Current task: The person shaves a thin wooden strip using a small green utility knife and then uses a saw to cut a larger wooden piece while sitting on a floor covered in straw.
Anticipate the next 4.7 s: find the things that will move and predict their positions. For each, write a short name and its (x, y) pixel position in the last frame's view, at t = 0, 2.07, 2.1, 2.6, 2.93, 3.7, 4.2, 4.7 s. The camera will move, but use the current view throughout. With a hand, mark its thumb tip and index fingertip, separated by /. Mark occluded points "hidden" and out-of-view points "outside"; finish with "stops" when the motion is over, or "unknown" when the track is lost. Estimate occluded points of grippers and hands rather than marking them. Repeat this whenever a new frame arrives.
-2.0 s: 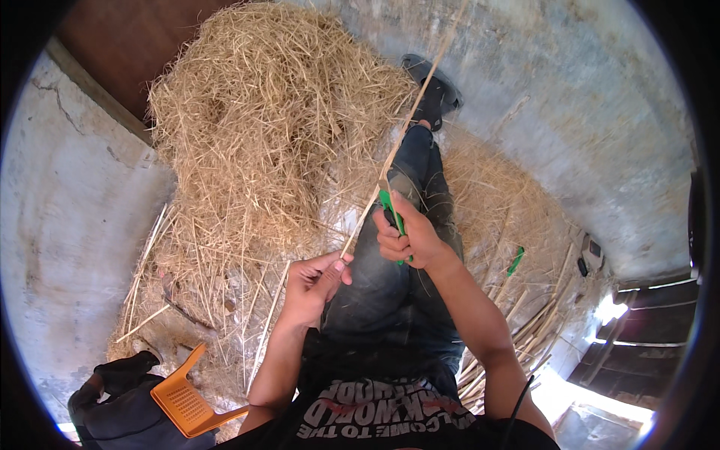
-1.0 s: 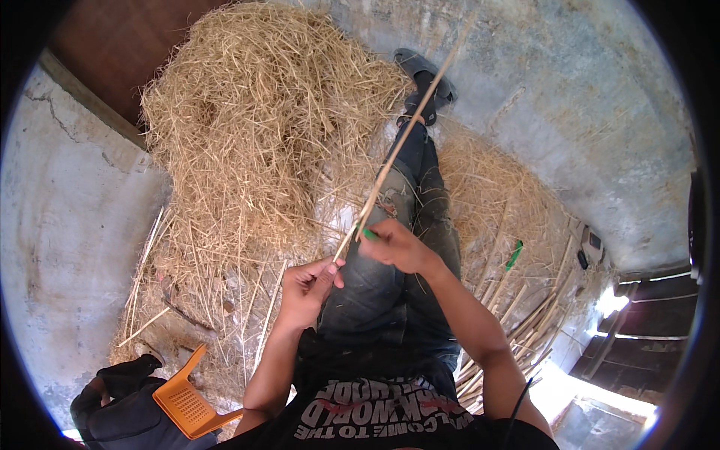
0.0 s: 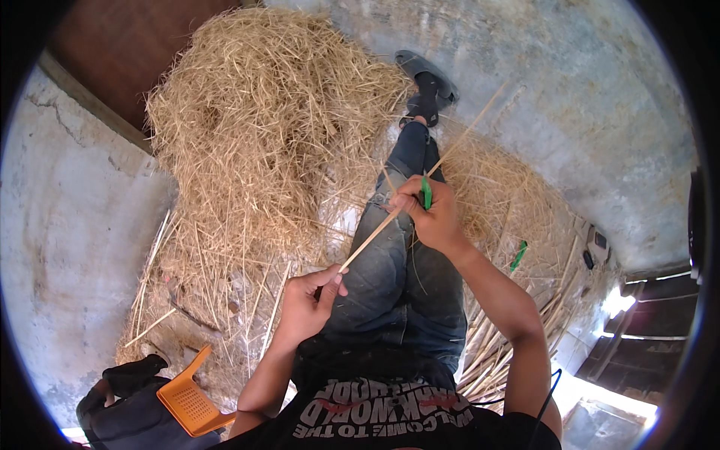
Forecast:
thin bamboo strip: (425, 178) (407, 170) (406, 169) (393, 168) (396, 163) (399, 168) (373, 174) (397, 164)
green utility knife: (426, 193) (395, 234) (390, 233) (391, 214) (389, 229) (394, 220) (478, 189) (374, 256)
left hand: (336, 278)/(345, 272) (350, 273)/(361, 276) (350, 273)/(361, 276) (350, 274)/(360, 276) (348, 277)/(357, 280) (337, 289)/(347, 291) (326, 296)/(338, 296) (351, 266)/(360, 266)
right hand: (402, 198)/(398, 201) (389, 224)/(391, 251) (389, 225)/(391, 252) (379, 221)/(385, 219) (384, 223)/(386, 243) (384, 227)/(392, 228) (486, 174)/(468, 187) (369, 264)/(376, 258)

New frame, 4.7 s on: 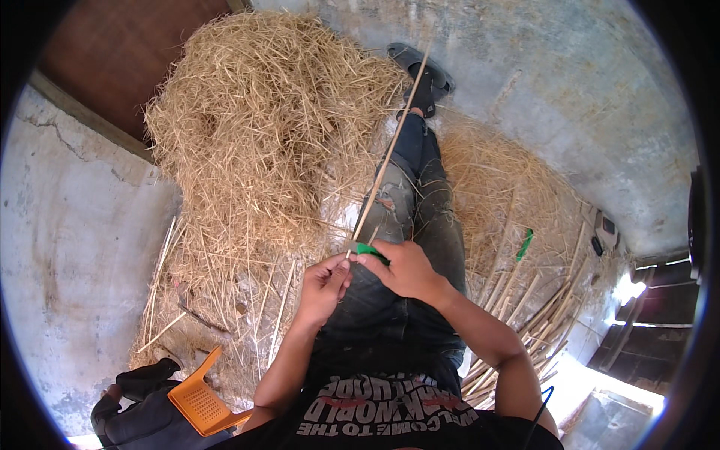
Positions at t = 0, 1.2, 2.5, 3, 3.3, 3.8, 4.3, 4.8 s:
thin bamboo strip: (388, 157) (398, 171) (402, 183) (402, 190) (404, 188) (400, 176) (403, 178) (409, 206)
green utility knife: (369, 251) (411, 210) (371, 251) (396, 225) (401, 234) (396, 215) (416, 222) (415, 214)
left hand: (346, 262)/(356, 261) (340, 284)/(349, 277) (351, 268)/(351, 256) (339, 283)/(345, 272) (348, 280)/(353, 269) (343, 278)/(347, 267) (337, 277)/(341, 260) (333, 279)/(341, 261)
right hand: (364, 260)/(371, 253) (398, 220)/(411, 217) (366, 259)/(375, 258) (389, 228)/(404, 233) (394, 221)/(394, 241) (387, 220)/(403, 227) (392, 227)/(407, 233) (397, 223)/(402, 225)

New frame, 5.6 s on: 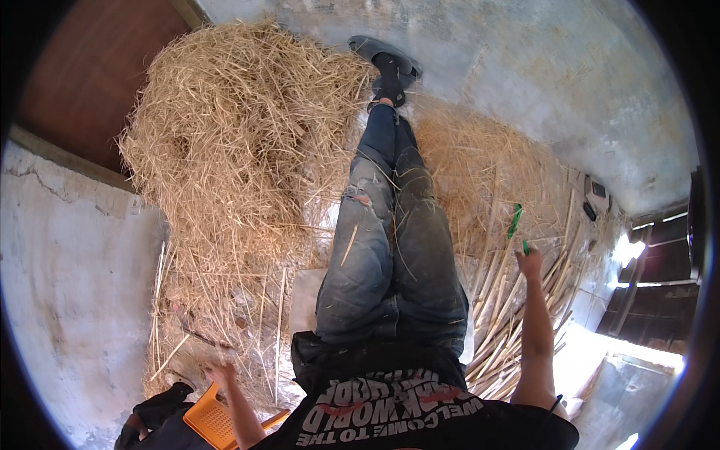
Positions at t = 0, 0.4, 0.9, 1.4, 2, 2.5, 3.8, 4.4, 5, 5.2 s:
green utility knife: (525, 247) (476, 280) (491, 270) (510, 193) (463, 118) (433, 151) (446, 137) (445, 133) (484, 149) (487, 152)
wide bamboo slat: (489, 219) (489, 219) (511, 214) (492, 152) (436, 115) (392, 154) (384, 134) (381, 149) (392, 172) (396, 173)
left hand: (223, 363)/(205, 358) (278, 344)/(259, 333) (277, 326)/(262, 316) (278, 301)/(263, 290) (365, 237)/(365, 211) (331, 197)/(331, 183) (252, 238)/(257, 231) (261, 252)/(276, 247) (257, 348)/(247, 360) (250, 345)/(244, 357)
right hand: (515, 252)/(525, 251) (469, 284)/(477, 286) (480, 276)/(480, 274) (496, 186)/(499, 178) (441, 108)/(446, 100) (407, 148)/(416, 151) (429, 116)/(421, 118) (418, 118)/(415, 126) (468, 128)/(466, 134) (468, 134)/(469, 141)

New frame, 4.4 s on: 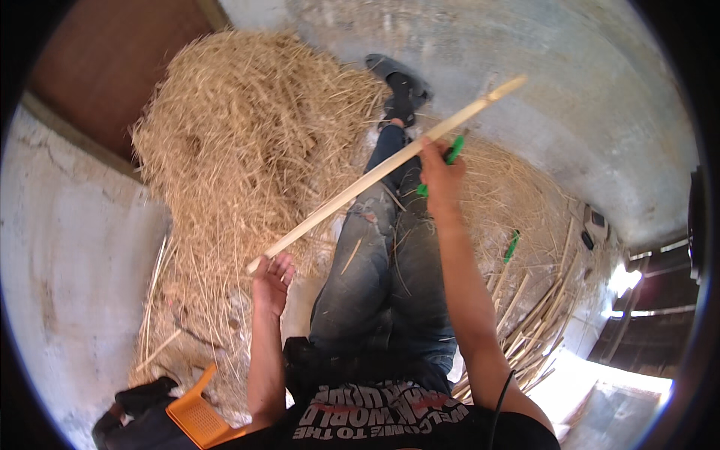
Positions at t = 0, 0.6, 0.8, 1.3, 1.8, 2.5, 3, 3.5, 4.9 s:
green utility knife: (450, 156) (490, 174) (492, 177) (510, 183) (509, 184) (501, 216) (488, 212) (400, 211) hidden
wide bamboo slat: (388, 166) (422, 187) (429, 188) (444, 183) (450, 188) (445, 218) (429, 217) (310, 221) (388, 133)
machete with wooden handle: (200, 340) (200, 340) (200, 340) (196, 340) (199, 339) (202, 343) (184, 326) (137, 291) (316, 32)
left hand: (261, 256)/(276, 253) (245, 352)/(234, 362) (238, 348)/(230, 359) (219, 339)/(226, 343) (215, 341)/(223, 338) (202, 333)/(210, 334) (237, 317)/(251, 313) (139, 264)/(156, 256) (410, 46)/(426, 72)
right hand: (425, 139)/(421, 147) (472, 153)/(470, 158) (472, 159)/(472, 165) (491, 161)/(491, 167) (491, 163)/(490, 170) (501, 197)/(490, 193) (494, 186)/(482, 185) (405, 182)/(394, 183) (494, 82)/(471, 77)

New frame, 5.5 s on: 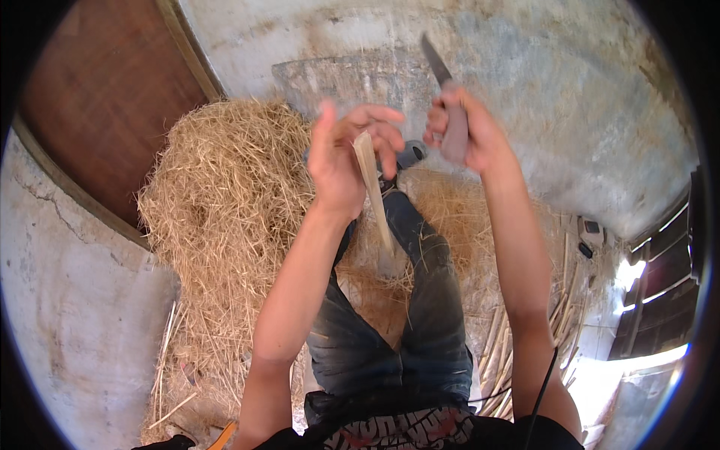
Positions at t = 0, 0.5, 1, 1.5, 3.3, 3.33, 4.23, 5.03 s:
wide bamboo slat: (374, 189) (349, 235) (338, 258) (379, 261) (341, 185) (345, 182) (357, 130) (369, 124)
machete with wooden handle: (447, 88) (401, 245) (389, 222) (415, 219) (436, 275) (433, 267) (419, 223) (405, 260)
left hand: (314, 101)/(398, 116) (224, 149)/(302, 61) (239, 143)/(270, 84) (207, 188)/(232, 205) (290, 95)/(310, 91) (292, 91)/(313, 88) (325, 93)/(359, 115) (351, 91)/(377, 117)
right hand: (450, 92)/(440, 107) (367, 284)/(377, 282) (339, 271)/(349, 254) (357, 254)/(370, 252) (437, 303)/(425, 314) (433, 297)/(421, 309) (423, 239)/(418, 258) (417, 277)/(417, 287)

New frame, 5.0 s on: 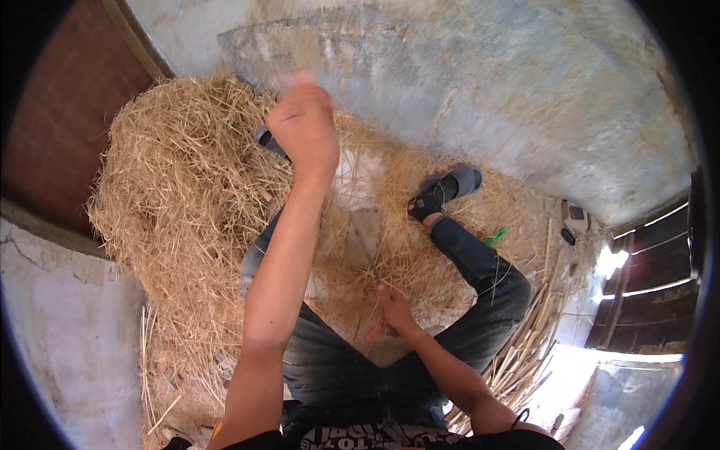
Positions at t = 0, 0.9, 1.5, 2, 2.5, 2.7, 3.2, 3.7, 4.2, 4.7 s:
wide bamboo slat: (313, 124) (309, 142) (299, 144) (289, 152) (301, 147) (298, 142) (307, 142) (306, 142) (302, 146) (294, 163)
machete with wooden handle: (372, 264) (403, 206) (395, 228) (380, 239) (383, 229) (406, 203) (378, 232) (378, 242) (385, 228) (411, 230)
left hand: (280, 77)/(326, 109) (266, 91)/(308, 112) (246, 95)/(295, 115) (229, 112)/(284, 129) (230, 92)/(286, 130) (234, 83)/(289, 124) (247, 79)/(300, 122) (241, 83)/(295, 124) (255, 88)/(297, 110) (235, 94)/(272, 114)
right hand: (386, 285)/(387, 294) (400, 250)/(391, 268) (387, 268)/(384, 279) (386, 268)/(384, 288) (389, 248)/(385, 271) (393, 249)/(385, 269) (379, 261)/(374, 277) (381, 264)/(375, 281) (385, 265)/(380, 283) (411, 260)/(398, 278)

